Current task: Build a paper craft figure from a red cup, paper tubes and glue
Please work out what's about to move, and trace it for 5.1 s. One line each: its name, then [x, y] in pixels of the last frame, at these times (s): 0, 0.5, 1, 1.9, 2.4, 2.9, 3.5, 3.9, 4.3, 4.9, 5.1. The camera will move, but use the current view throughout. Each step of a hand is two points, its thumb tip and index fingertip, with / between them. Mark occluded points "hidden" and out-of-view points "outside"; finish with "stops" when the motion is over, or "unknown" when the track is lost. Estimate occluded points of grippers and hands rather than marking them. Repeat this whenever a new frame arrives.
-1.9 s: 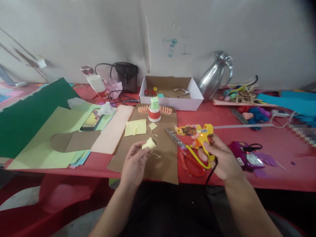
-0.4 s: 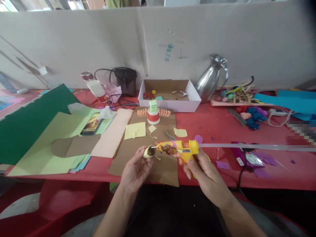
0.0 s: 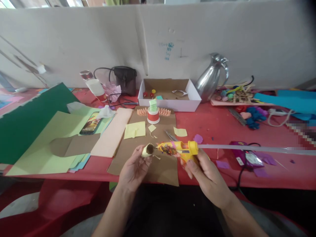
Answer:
yellow hot glue gun: [182, 149] [196, 137] [220, 133] [216, 135] [213, 133] [202, 132] [200, 135] [199, 137] [198, 136] [195, 136] [197, 135]
pale yellow paper tube: [148, 151] [146, 145] [136, 128] [132, 122] [130, 118] hidden hidden hidden hidden hidden hidden
red cup figure with folded paper arms: [154, 116] [154, 116] [154, 116] [156, 107] [157, 102] [157, 113] [156, 117] [154, 118] [152, 119] [149, 121] [148, 121]
left hand: [143, 149]/[143, 146] [142, 146]/[141, 143] [137, 133]/[136, 127] unknown
right hand: [189, 160]/[184, 157] [202, 144]/[198, 146] [224, 138]/[223, 143] [220, 141]/[219, 147] [218, 137]/[214, 141] [212, 141]/[204, 143] [209, 146]/[202, 146] [208, 146]/[200, 144] [207, 144]/[200, 145] [203, 145]/[197, 143] [204, 144]/[199, 146]

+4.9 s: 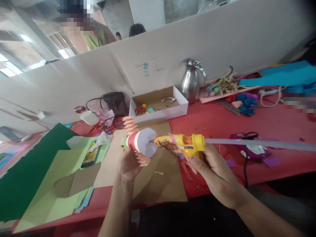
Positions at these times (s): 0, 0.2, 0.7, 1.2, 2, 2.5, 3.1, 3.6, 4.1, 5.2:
yellow hot glue gun: [186, 145] [187, 143] [187, 144] [194, 125] [200, 124] stops
pale yellow paper tube: hidden hidden hidden hidden [120, 145] [118, 141] [122, 153] [147, 142] [149, 141] [151, 137]
red cup figure with folded paper arms: [138, 142] [138, 141] [138, 143] [127, 145] [92, 166] [102, 163] [107, 158] [133, 141] [150, 129] [146, 126]
left hand: [132, 145]/[140, 136] [132, 145]/[139, 137] [130, 147]/[138, 139] [118, 147]/[128, 139] [84, 173]/[96, 166] [96, 169]/[106, 161] [105, 164]/[109, 159] unknown
right hand: [191, 155]/[187, 153] [192, 154]/[189, 156] [192, 155]/[187, 155] [193, 129]/[192, 132] [122, 146]/[120, 141] [124, 140]/[123, 131] [131, 156]/[131, 145] [148, 139]/[147, 133] [155, 138]/[152, 128] [165, 133]/[164, 133]

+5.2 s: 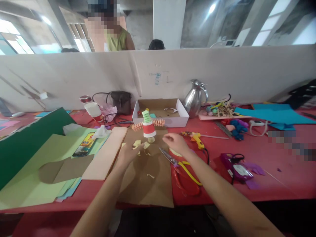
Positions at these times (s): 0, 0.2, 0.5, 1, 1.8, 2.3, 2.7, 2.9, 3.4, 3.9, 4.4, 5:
pale yellow paper tube: [151, 140] [148, 136] [148, 136] [146, 132] [149, 133] [152, 134] [151, 136] [151, 138] [150, 141] [149, 136] [157, 141] [152, 153]
red cup figure with folded paper arms: [149, 128] [144, 125] [143, 124] [136, 123] [138, 124] [143, 125] [148, 132] [148, 131] [145, 130] [136, 128] [127, 136] [126, 140]
left hand: [144, 143]/[140, 143] [148, 128]/[147, 131] [147, 126]/[145, 128] [136, 124]/[138, 123] [139, 127]/[140, 125] [149, 131]/[143, 125] [154, 137]/[147, 131] [154, 138]/[147, 131] [151, 136]/[144, 130] [141, 131]/[137, 127] [134, 140]/[126, 139] [149, 148]/[152, 147]
right hand: [165, 138]/[163, 139] [151, 138]/[150, 136] [148, 139]/[147, 137] [144, 135]/[144, 131] [145, 135]/[144, 129] [149, 136]/[146, 130] [155, 141]/[153, 137] [160, 142]/[157, 139] [160, 143]/[159, 138] [148, 140]/[146, 134] [155, 146]/[157, 138] [154, 163]/[158, 146]

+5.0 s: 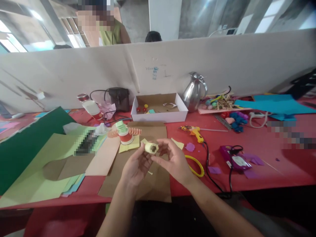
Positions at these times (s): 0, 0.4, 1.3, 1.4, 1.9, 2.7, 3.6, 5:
pale yellow paper tube: [151, 148] [153, 152] [153, 153] [154, 155] [157, 158] [143, 153] [135, 156] [135, 156]
scissors with red and yellow handles: [179, 158] [179, 158] [179, 158] [179, 158] [179, 158] [175, 157] [173, 173] [175, 177]
left hand: [148, 143]/[151, 142] [147, 146]/[151, 144] [159, 157]/[157, 146] [160, 158]/[160, 147] [160, 163]/[159, 152] [144, 158]/[139, 148] [138, 163]/[128, 155] [137, 162]/[128, 153]
right hand: [153, 157]/[157, 141] [158, 151]/[154, 147] [163, 155]/[158, 149] [161, 156]/[157, 151] [165, 155]/[159, 154] [189, 171]/[182, 160] [175, 190]/[169, 167] [177, 192]/[168, 170]

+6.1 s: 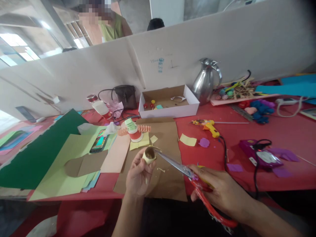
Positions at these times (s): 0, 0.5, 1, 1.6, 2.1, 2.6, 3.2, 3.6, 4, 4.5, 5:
pale yellow paper tube: [149, 155] [148, 156] [150, 157] [149, 154] [153, 155] [153, 156] [156, 158] stops
scissors with red and yellow handles: [192, 175] [191, 171] [193, 169] [192, 171] [194, 169] [193, 172] [193, 170] [195, 169] [195, 172] stops
left hand: [146, 159]/[145, 150] [144, 158]/[147, 151] [146, 158]/[149, 153] [147, 159]/[146, 152] [151, 160]/[149, 152] [150, 157]/[152, 152] [150, 156]/[154, 157] [151, 156]/[155, 159] [150, 153]/[156, 156] [153, 159]/[152, 152] [153, 159]/[154, 153]
right hand: [194, 187]/[183, 167] [195, 183]/[186, 164] [195, 181]/[188, 163] [197, 183]/[188, 167] [195, 181]/[189, 164] [195, 182]/[186, 165] [196, 180]/[188, 164] [199, 177]/[190, 164] [197, 182]/[189, 165] [196, 182]/[189, 166] [198, 185]/[191, 167]

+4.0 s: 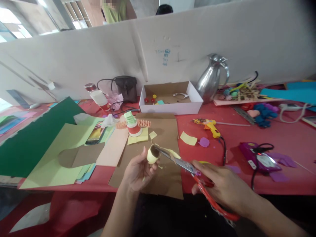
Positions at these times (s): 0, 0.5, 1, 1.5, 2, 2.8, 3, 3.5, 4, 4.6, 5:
left hand: [149, 149]/[155, 153] [151, 155]/[151, 148] [152, 155]/[154, 150] [151, 156]/[153, 150] [151, 156]/[156, 152] [153, 158]/[151, 152] [153, 159]/[151, 152] [153, 157]/[151, 152] [144, 149]/[148, 146] [142, 148]/[150, 150] [148, 149]/[155, 154]
right hand: [196, 182]/[189, 163] [194, 182]/[188, 165] [196, 184]/[190, 166] [193, 183]/[189, 167] [203, 182]/[192, 168] [196, 182]/[189, 171] [201, 179]/[192, 168] [192, 180]/[187, 169] [194, 184]/[194, 172] [193, 182]/[191, 171] [193, 181]/[191, 166]

